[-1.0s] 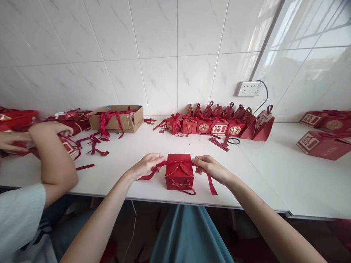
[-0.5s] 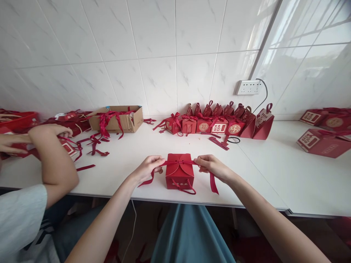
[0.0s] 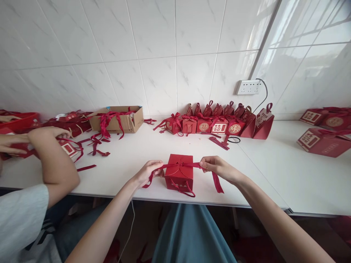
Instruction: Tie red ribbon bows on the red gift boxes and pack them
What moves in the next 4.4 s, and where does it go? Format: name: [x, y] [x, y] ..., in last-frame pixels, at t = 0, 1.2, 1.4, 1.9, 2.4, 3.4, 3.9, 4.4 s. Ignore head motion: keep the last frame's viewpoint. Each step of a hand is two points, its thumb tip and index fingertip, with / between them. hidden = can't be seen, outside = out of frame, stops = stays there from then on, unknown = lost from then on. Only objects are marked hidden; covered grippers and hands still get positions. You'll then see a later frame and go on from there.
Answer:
red square gift box with cord handle: [179, 172] [183, 178] stops
left hand: [166, 163]/[158, 173] [171, 172]/[173, 161] [169, 166]/[169, 170] [167, 159]/[172, 159] [167, 166]/[169, 169] [180, 153]/[181, 154] [176, 158]/[178, 160] [178, 164]/[179, 167]
right hand: [198, 163]/[202, 170] [181, 160]/[181, 158] [181, 159]/[180, 159] [182, 159]/[180, 159] [182, 159]/[179, 159] [183, 163]/[180, 168] [182, 161]/[187, 159] [184, 161]/[185, 160]

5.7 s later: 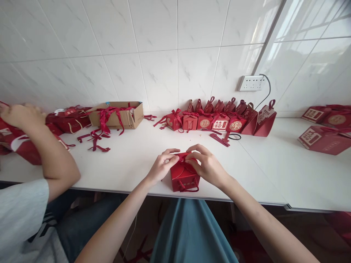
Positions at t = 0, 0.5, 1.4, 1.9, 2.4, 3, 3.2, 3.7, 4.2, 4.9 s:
red square gift box with cord handle: [184, 174] [185, 173] [185, 173] [185, 173] [182, 172] [183, 172] [183, 172] [183, 172] [183, 174] [169, 166]
red satin ribbon: [182, 159] [183, 162] [182, 162] [183, 162] [181, 163] [182, 163] [182, 162] [181, 162] [182, 164] [169, 158]
left hand: [178, 156]/[183, 162] [175, 160]/[175, 165] [177, 167]/[174, 171] [177, 164]/[175, 171] [174, 164]/[171, 171] [174, 164]/[170, 170] [173, 162]/[172, 167] [168, 159]/[168, 164] [169, 162]/[166, 169] [148, 155]/[147, 152]
right hand: [188, 159]/[185, 162] [196, 158]/[193, 162] [189, 164]/[193, 167] [186, 158]/[197, 169] [191, 159]/[199, 166] [189, 159]/[201, 171] [190, 159]/[201, 169] [192, 159]/[202, 169] [196, 159]/[202, 168] [206, 163]/[209, 182]

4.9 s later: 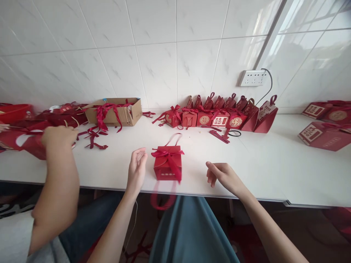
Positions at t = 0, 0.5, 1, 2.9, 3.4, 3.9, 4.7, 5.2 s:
red square gift box with cord handle: [168, 163] [175, 168] [174, 171] [180, 162] [178, 168] [176, 174] [179, 170] [180, 171]
red satin ribbon: [168, 155] [175, 162] [171, 160] [174, 167] [172, 167] [171, 167] [179, 166] [181, 165]
left hand: [147, 152]/[146, 149] [168, 164]/[161, 150] [167, 160]/[160, 148] [179, 176]/[173, 158] [82, 182]/[86, 179] [151, 173]/[156, 173] [177, 161]/[179, 164] [178, 165]/[179, 167]
right hand: [206, 160]/[209, 179] [190, 157]/[189, 160] [174, 158]/[172, 160] unknown

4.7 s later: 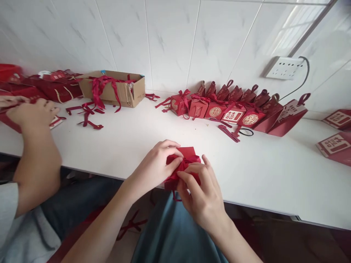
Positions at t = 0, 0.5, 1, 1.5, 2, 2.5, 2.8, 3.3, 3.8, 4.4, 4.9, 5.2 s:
red square gift box with cord handle: [183, 168] [184, 169] [185, 171] [186, 173] [186, 173] [187, 174] [187, 173] stops
red satin ribbon: [183, 163] [186, 163] [187, 162] [187, 165] [187, 163] [188, 164] [187, 164] [188, 164] [189, 164] [192, 162] [192, 164] [189, 164]
left hand: [181, 157]/[184, 161] [182, 162]/[183, 164] [184, 160]/[183, 164] [184, 163]/[184, 163] [183, 162]/[184, 165] [184, 162]/[184, 165] [184, 162]/[184, 165] [184, 162]/[184, 165] [185, 161]/[186, 165] [187, 160]/[189, 164] [188, 160]/[190, 163] [167, 152]/[172, 148]
right hand: [186, 177]/[180, 175] [181, 179]/[177, 178] [179, 187]/[174, 190] [194, 162]/[194, 156] [197, 156]/[190, 156] [199, 159]/[196, 157] [203, 157]/[197, 154] [195, 159]/[192, 156] [194, 151]/[192, 152] [198, 187]/[206, 209] [211, 188]/[220, 208] [219, 211]/[225, 227]

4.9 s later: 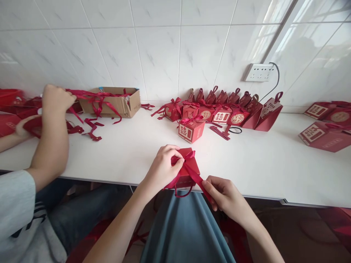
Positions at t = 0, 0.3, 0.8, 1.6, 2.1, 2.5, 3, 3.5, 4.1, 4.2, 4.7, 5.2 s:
left hand: [181, 158]/[183, 161] [162, 153]/[166, 149] [169, 154]/[170, 159] [179, 157]/[176, 158] [171, 155]/[167, 157] [171, 154]/[168, 157] [171, 154]/[169, 157] [174, 161]/[175, 160] [180, 159]/[180, 161] [182, 160]/[182, 162] stops
right hand: [202, 179]/[211, 197] [207, 196]/[213, 209] [176, 177]/[169, 174] [179, 178]/[170, 174] [180, 180]/[172, 175] [179, 180]/[172, 176] [179, 180]/[172, 176] [182, 185]/[173, 179] [182, 188]/[173, 181] [181, 188]/[173, 181] [188, 192]/[182, 181] [192, 157]/[187, 152]

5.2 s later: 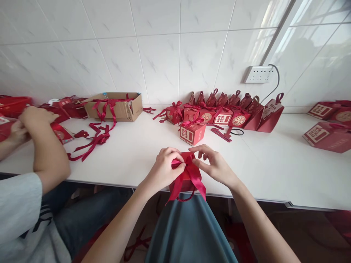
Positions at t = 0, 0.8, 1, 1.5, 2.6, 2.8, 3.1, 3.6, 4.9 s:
left hand: [183, 163]/[183, 165] [182, 163]/[183, 166] [182, 163]/[183, 166] [183, 163]/[184, 164] [173, 161]/[165, 169] [175, 157]/[165, 168] [174, 159]/[167, 171] [174, 159]/[169, 171] [187, 166]/[189, 167]
right hand: [193, 159]/[188, 154] [194, 159]/[194, 165] [194, 154]/[195, 162] [191, 157]/[194, 164] [202, 199]/[192, 188] [201, 155]/[205, 170] [193, 158]/[202, 170] [199, 166]/[202, 162] [203, 182]/[210, 196]

